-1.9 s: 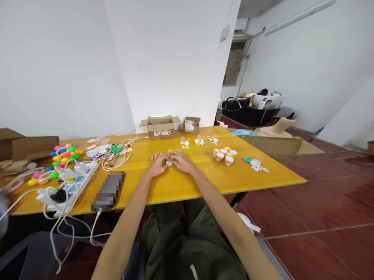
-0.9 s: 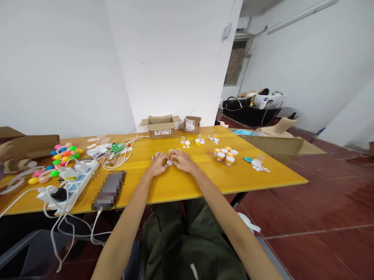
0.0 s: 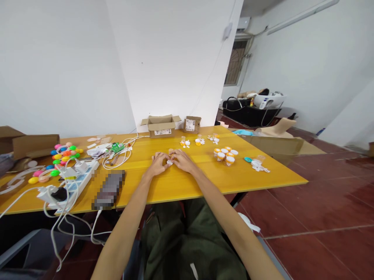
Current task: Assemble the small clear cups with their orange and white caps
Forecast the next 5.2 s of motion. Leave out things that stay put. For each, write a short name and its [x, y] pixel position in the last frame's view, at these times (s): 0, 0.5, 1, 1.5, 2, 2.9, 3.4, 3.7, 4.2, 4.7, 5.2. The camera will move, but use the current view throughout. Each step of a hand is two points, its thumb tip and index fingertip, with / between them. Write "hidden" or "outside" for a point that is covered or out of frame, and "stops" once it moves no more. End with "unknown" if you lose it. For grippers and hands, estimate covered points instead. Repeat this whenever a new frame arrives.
left hand: [170, 164]/[170, 162] [170, 164]/[170, 162] [169, 164]/[170, 162] [170, 164]/[170, 162] [170, 164]/[170, 161] [170, 164]/[170, 159] [171, 164]/[170, 158] stops
right hand: [169, 161]/[169, 163] [170, 160]/[169, 163] [176, 155]/[173, 156] [175, 159]/[173, 160] [171, 154]/[174, 157] [169, 156]/[172, 159] [169, 154]/[173, 157] [170, 152]/[173, 156] [170, 153]/[172, 156] [171, 154]/[174, 156] [170, 157]/[171, 160]

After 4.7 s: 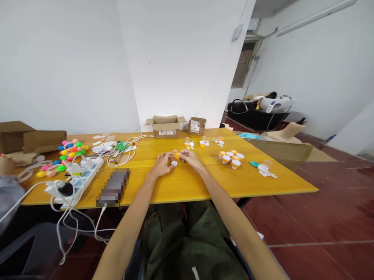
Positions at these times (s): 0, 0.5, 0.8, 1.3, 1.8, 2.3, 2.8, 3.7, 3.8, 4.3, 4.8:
right hand: [175, 155]/[178, 157] [173, 157]/[174, 160] [172, 159]/[173, 161] [172, 163]/[171, 162] stops

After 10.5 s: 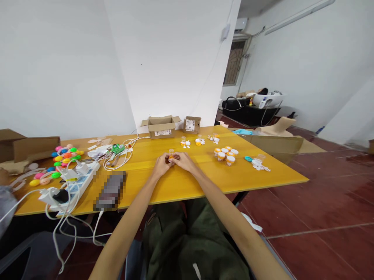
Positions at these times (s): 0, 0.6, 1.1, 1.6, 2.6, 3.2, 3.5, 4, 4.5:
right hand: [168, 161]/[167, 159] [169, 162]/[167, 161] [169, 162]/[167, 161] [170, 158]/[168, 159] [174, 153]/[176, 159] [172, 156]/[172, 159] [171, 158]/[169, 159] stops

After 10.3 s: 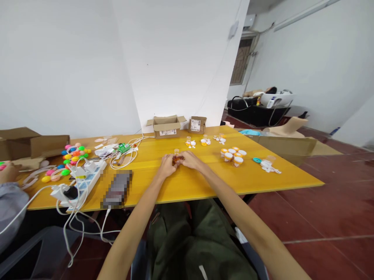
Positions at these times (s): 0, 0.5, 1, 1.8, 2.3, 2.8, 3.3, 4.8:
round white plastic cap insert: [175, 162] [175, 161] [166, 158] [159, 158] [160, 156] [164, 156] [171, 157] [173, 157]
small white plastic piece: hidden hidden [176, 162] [176, 162] [176, 162] [168, 162] [173, 158] [175, 158]
left hand: [178, 164]/[178, 160] [176, 165]/[178, 159] [162, 160]/[163, 156] [161, 160]/[161, 158] [161, 156]/[159, 156] [166, 157]/[163, 155] [173, 158]/[171, 157] [174, 158]/[172, 156]
right hand: [177, 163]/[173, 163] [176, 162]/[173, 162] [177, 160]/[173, 157] [166, 158]/[164, 159] [166, 160]/[165, 162] [169, 164]/[167, 165] [171, 157]/[172, 160] [172, 157]/[173, 158]

